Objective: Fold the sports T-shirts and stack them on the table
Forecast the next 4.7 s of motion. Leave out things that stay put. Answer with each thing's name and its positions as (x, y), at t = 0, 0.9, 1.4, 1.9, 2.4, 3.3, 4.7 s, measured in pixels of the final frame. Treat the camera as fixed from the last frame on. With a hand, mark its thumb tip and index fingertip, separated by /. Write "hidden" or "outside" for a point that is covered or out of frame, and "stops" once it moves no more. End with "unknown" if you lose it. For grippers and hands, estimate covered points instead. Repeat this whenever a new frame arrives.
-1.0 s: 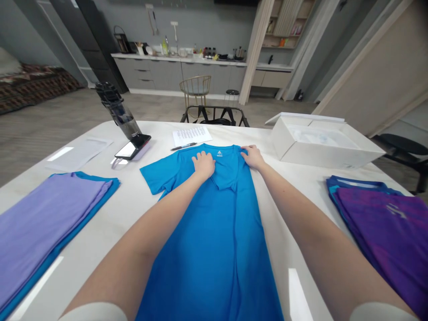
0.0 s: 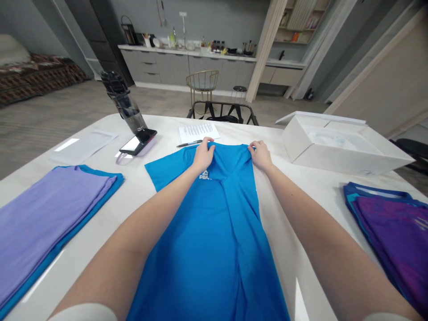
blue sports T-shirt with white logo: (211, 221) (205, 235) (211, 237) (210, 240) (207, 249) (202, 273) (202, 238)
left hand: (213, 146)/(214, 142) (227, 186)/(226, 186) (247, 211)/(240, 209) (250, 237)/(240, 229) (249, 256)/(237, 250) outside (154, 165)/(155, 161)
right hand: (249, 146)/(248, 148) (238, 176)/(240, 177) (251, 211)/(252, 209) (256, 217)/(257, 218) (252, 234)/(259, 233) outside (193, 162)/(192, 162)

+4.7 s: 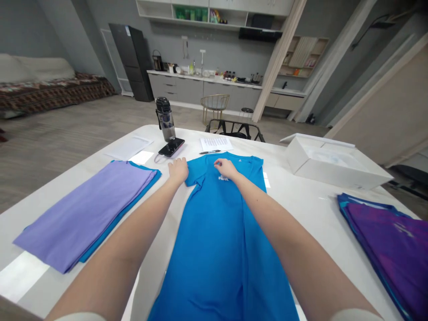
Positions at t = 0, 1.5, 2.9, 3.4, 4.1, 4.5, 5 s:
blue sports T-shirt with white logo: (219, 227) (231, 222) (238, 230) (242, 237) (245, 241) (251, 252) (256, 271)
left hand: (186, 165)/(185, 163) (229, 159)/(229, 159) (235, 205)/(236, 202) (219, 234)/(221, 228) (199, 278)/(198, 275) (196, 303)/(202, 287) outside
right hand: (215, 166)/(213, 166) (247, 170)/(249, 172) (245, 204)/(241, 202) (235, 219)/(229, 214) (225, 249)/(221, 245) (224, 283)/(221, 277) outside/(229, 310)

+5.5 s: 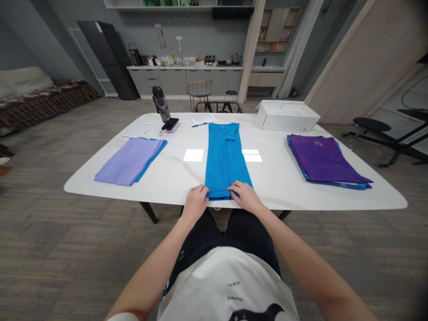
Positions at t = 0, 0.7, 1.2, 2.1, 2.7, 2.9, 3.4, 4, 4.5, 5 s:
blue sports T-shirt with white logo: (225, 159) (226, 160) (227, 159) (228, 159) (226, 142) (225, 145) (226, 145) (225, 143) stops
left hand: (205, 197)/(210, 194) (203, 187)/(212, 189) (206, 190)/(212, 192) (213, 185)/(216, 188) (215, 127)/(214, 132) (217, 134)/(213, 137) (215, 131)/(213, 134) (213, 125)/(211, 125) (219, 123)/(221, 122) (223, 129)/(223, 127)
right hand: (231, 190)/(227, 189) (240, 187)/(234, 189) (254, 189)/(249, 192) (254, 187)/(251, 191) (237, 128)/(239, 132) (234, 135)/(238, 138) (237, 134)/(239, 137) (237, 124)/(238, 125) (229, 123)/(228, 121) (227, 129)/(229, 126)

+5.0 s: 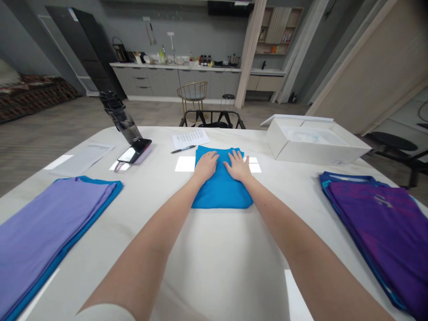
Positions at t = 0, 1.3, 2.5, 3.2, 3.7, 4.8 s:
blue sports T-shirt with white logo: (221, 179) (221, 186) (226, 298) (223, 278) (222, 270) hidden
left hand: (219, 162)/(219, 156) (216, 214)/(212, 194) outside (194, 225)/(192, 211) (202, 208)/(195, 207) unknown
right hand: (224, 161)/(228, 154) (233, 208)/(234, 192) outside (246, 229)/(248, 212) (240, 209)/(246, 205) unknown

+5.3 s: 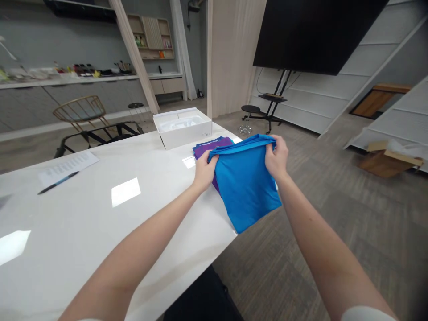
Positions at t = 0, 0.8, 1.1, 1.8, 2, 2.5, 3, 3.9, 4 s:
blue sports T-shirt with white logo: (245, 181) (216, 162) (199, 179) stops
left hand: (217, 154)/(219, 156) (210, 151)/(210, 144) (223, 163)/(217, 155) (201, 192)/(202, 188) (153, 209)/(158, 205) outside outside outside outside
right hand: (269, 141)/(265, 136) (221, 142)/(221, 138) (226, 153)/(227, 149) (210, 185)/(208, 180) (173, 198)/(172, 197) outside outside outside outside

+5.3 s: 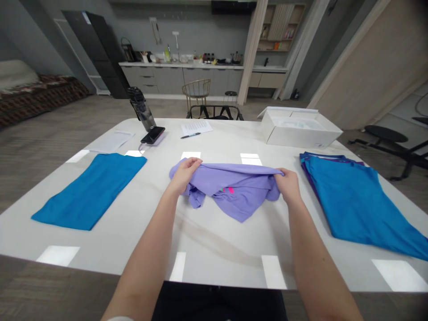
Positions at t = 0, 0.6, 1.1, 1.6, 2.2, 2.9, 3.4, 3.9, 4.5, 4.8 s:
lavender sports T-shirt with pink print: (226, 187) (225, 188) (228, 188) (231, 190) (230, 186) (225, 180) (224, 180) (214, 191) (211, 191) (215, 189)
left hand: (202, 161)/(201, 163) (214, 186)/(216, 182) (210, 167)/(213, 167) (210, 176)/(210, 169) (193, 161)/(194, 162) (177, 167)/(178, 158) (205, 180)/(206, 174) (182, 199)/(182, 196) (197, 173)/(193, 161) (203, 176)/(203, 177)
right hand: (275, 173)/(271, 172) (234, 191)/(228, 185) (247, 170)/(245, 174) (257, 167)/(254, 170) (263, 166)/(260, 170) (268, 173)/(267, 163) (242, 164)/(238, 163) (278, 165)/(279, 162) (230, 170)/(230, 170) (242, 151)/(240, 151)

